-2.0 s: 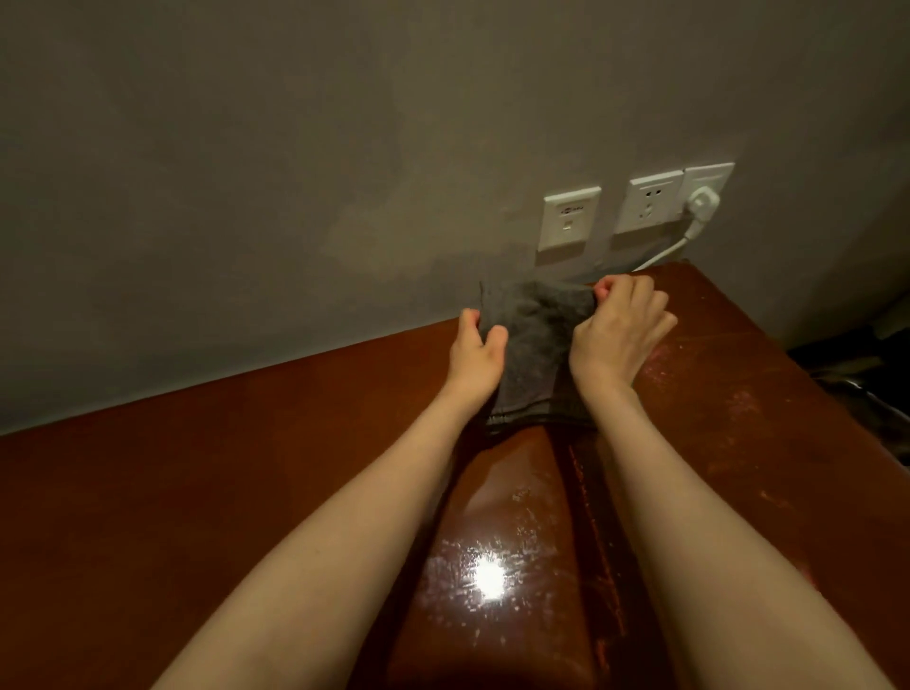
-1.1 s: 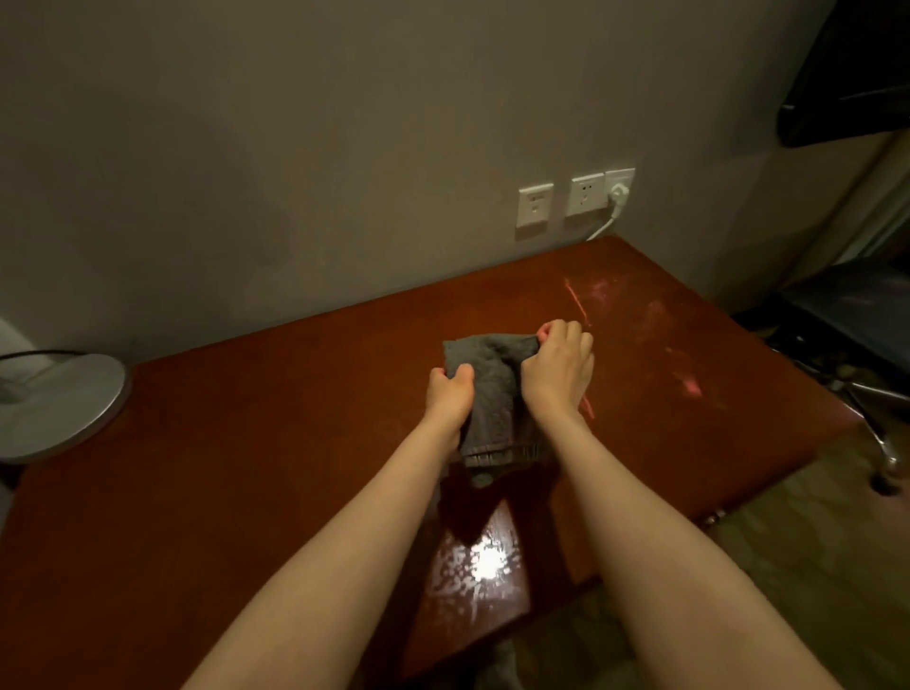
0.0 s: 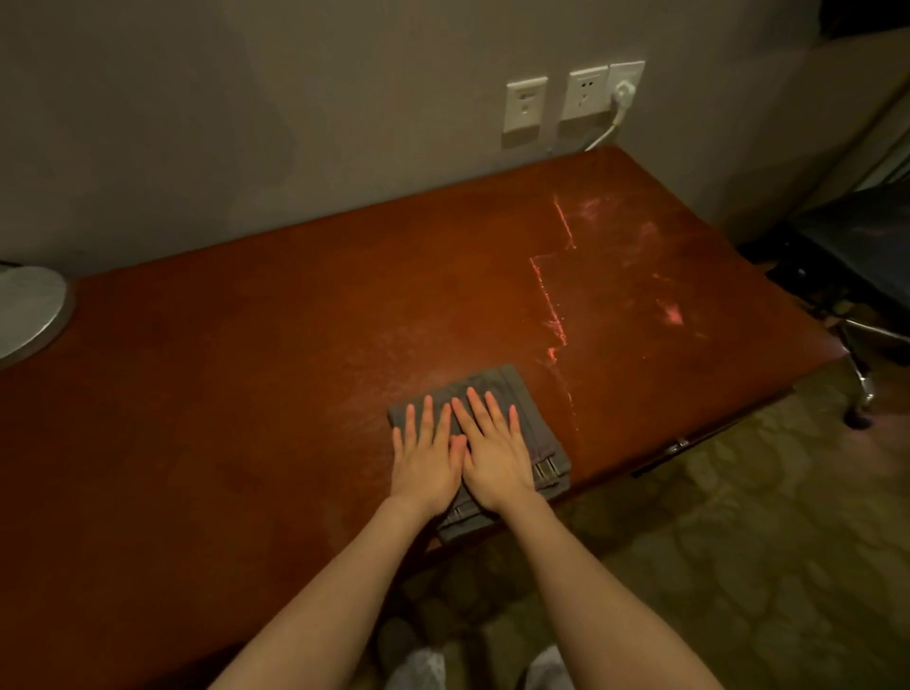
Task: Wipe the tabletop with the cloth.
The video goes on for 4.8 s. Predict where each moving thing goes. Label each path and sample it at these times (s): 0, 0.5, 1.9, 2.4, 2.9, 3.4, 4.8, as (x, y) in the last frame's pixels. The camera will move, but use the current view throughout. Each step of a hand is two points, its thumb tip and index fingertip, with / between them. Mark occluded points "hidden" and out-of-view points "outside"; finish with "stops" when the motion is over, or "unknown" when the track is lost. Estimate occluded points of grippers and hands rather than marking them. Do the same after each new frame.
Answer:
grey cloth: (481, 447) (568, 427) (713, 295) (724, 292) (681, 284) (549, 352) (532, 357)
left hand: (460, 432)/(444, 397) (548, 413)/(520, 383) (720, 276)/(661, 275) (686, 303)/(678, 297) (651, 281)/(663, 259) (490, 337)/(484, 332) (500, 335)/(472, 315)
right hand: (457, 432)/(456, 390) (545, 413)/(535, 375) (689, 292)/(671, 266) (693, 277)/(669, 235) (691, 252)/(679, 237) (547, 290)/(537, 292) (511, 329)/(488, 309)

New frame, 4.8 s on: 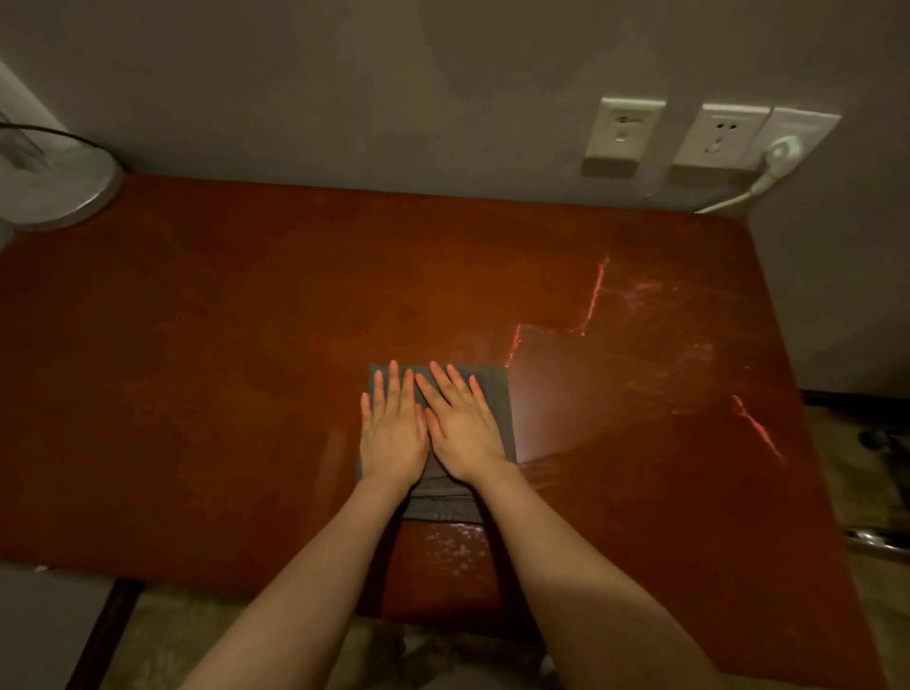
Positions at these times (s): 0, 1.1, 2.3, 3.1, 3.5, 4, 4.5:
grey cloth: (438, 441) (711, 432) (775, 421) (763, 423) (814, 431) (884, 550) (760, 600)
left hand: (415, 399)/(403, 361) (690, 390)/(669, 350) (762, 384)/(726, 344) (753, 385)/(731, 368) (795, 397)/(808, 381) (858, 515)/(874, 481) (702, 572)/(713, 550)
right hand: (425, 400)/(419, 364) (705, 393)/(690, 356) (777, 379)/(766, 341) (769, 376)/(771, 334) (855, 390)/(856, 361) outside (749, 614)/(776, 592)

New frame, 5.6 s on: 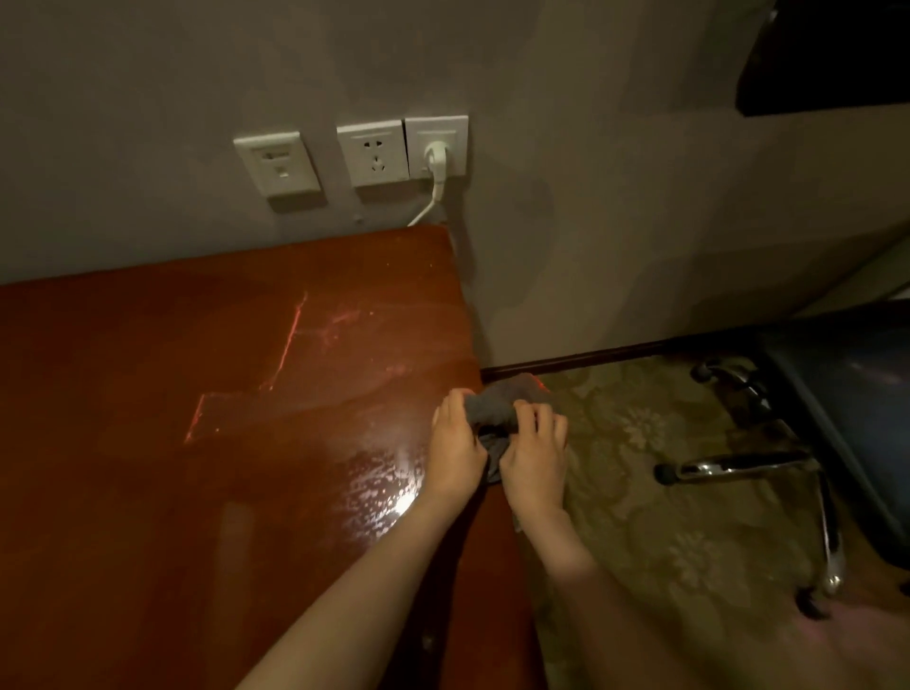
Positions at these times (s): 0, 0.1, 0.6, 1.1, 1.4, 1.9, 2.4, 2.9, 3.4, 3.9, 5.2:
grey cloth: (500, 420) (506, 405) (496, 382) (232, 393) (71, 439) (113, 448) (194, 429) (340, 394) (453, 373) (463, 372) (186, 365)
left hand: (470, 432)/(478, 406) (486, 407)/(493, 382) (476, 355)/(470, 350) (221, 358)/(238, 354) (36, 401)/(77, 364) (54, 412)/(46, 410) (140, 391)/(132, 390) (288, 357)/(280, 355) (435, 335)/(425, 329) (438, 331)/(433, 319) (129, 315)/(122, 310)
right hand: (516, 444)/(516, 407) (525, 408)/(525, 382) (513, 346)/(515, 326) (240, 329)/(250, 310) (67, 366)/(71, 334) (79, 420)/(91, 399) (150, 390)/(167, 365) (307, 350)/(309, 322) (455, 330)/(452, 309) (471, 341)/(459, 310) (157, 319)/(163, 305)

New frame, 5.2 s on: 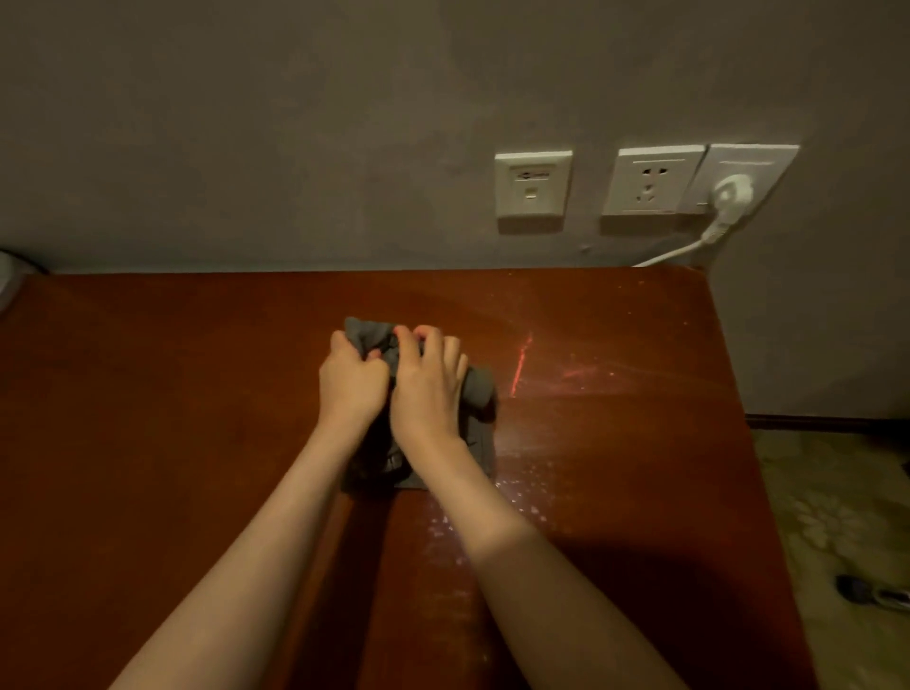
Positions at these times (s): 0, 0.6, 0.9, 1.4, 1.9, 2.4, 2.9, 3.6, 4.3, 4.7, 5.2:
grey cloth: (412, 410) (467, 371) (561, 384) (705, 423) (707, 424) (703, 411) (691, 409) (456, 348) (497, 317) (598, 317) (688, 357)
left hand: (367, 346)/(357, 337) (437, 318)/(433, 312) (536, 321)/(530, 316) (718, 354)/(711, 347) (710, 361)/(706, 345) (705, 348)/(701, 334) (673, 351)/(678, 332) (412, 308)/(412, 286) (459, 270)/(432, 239) (562, 268)/(546, 242) (681, 299)/(663, 261)
right hand: (399, 360)/(398, 339) (470, 333)/(461, 305) (570, 333)/(561, 302) (743, 379)/(738, 345) (763, 377)/(786, 366) (744, 353)/(769, 325) (730, 355)/(766, 332) (437, 310)/(452, 286) (471, 269)/(484, 241) (578, 270)/(594, 241) (684, 309)/(714, 283)

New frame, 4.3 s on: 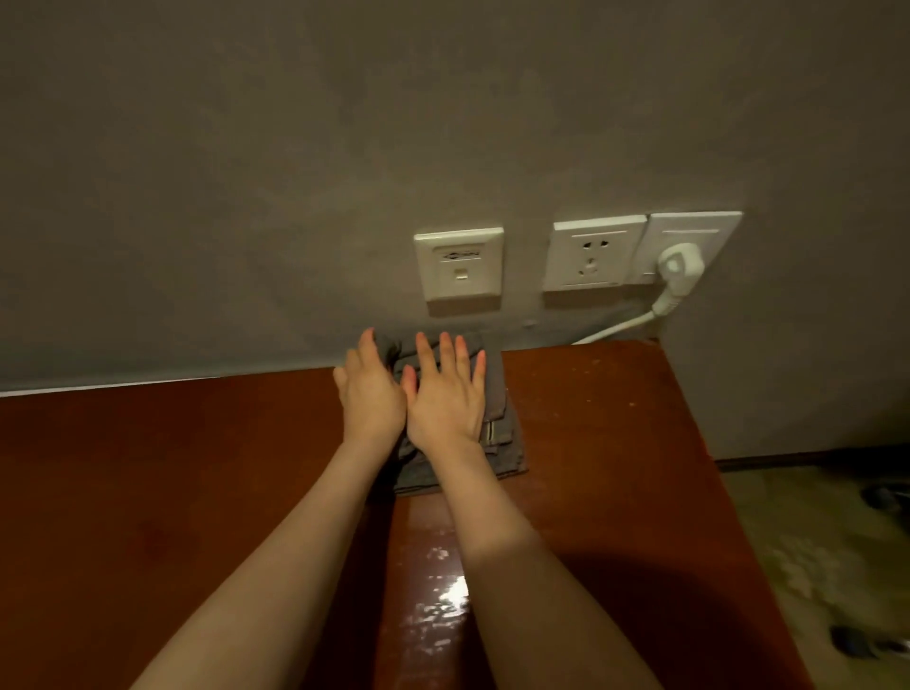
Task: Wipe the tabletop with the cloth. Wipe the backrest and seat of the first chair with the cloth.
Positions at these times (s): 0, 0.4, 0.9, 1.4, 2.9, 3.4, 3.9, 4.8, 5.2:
grey cloth: (446, 415) (563, 405) (673, 447) (727, 511) (641, 411) (655, 434) (769, 623) outside outside
left hand: (396, 363)/(360, 328) (516, 352)/(494, 322) (654, 380)/(627, 337) (746, 448)/(741, 403) (626, 346)/(608, 314) (645, 369)/(628, 342) (745, 552)/(723, 522) (897, 600)/(855, 566) outside/(889, 573)
right hand: (409, 362)/(422, 325) (534, 354)/(547, 318) (659, 391)/(685, 357) (752, 459)/(768, 445) (654, 352)/(651, 323) (669, 383)/(671, 348) (768, 554)/(759, 501) outside/(897, 603) outside

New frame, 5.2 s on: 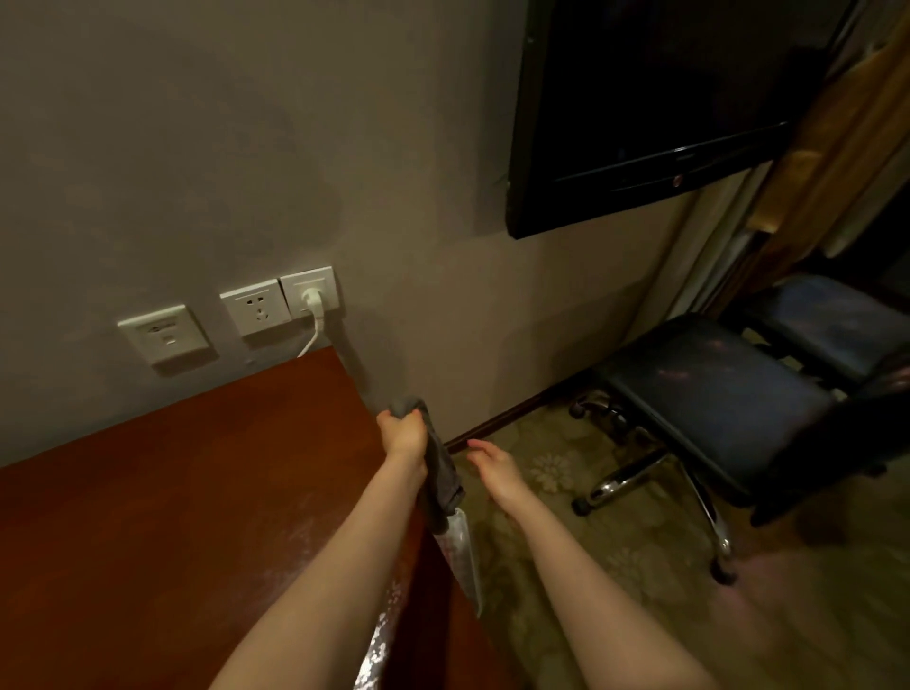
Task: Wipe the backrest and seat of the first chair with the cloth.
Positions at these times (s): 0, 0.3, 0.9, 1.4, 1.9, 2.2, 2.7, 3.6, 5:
grey cloth: (437, 461) (482, 447) (751, 425) (842, 357) outside outside outside outside outside
black swivel chair: (725, 405) (725, 405) (725, 405) (725, 405) outside outside outside outside outside
left hand: (414, 414)/(399, 410) (481, 388)/(462, 382) (768, 377)/(762, 371) (867, 317)/(851, 324) outside outside outside outside outside/(906, 158)
right hand: (470, 455)/(465, 446) (518, 442)/(513, 428) (806, 420)/(800, 390) outside outside outside outside outside outside

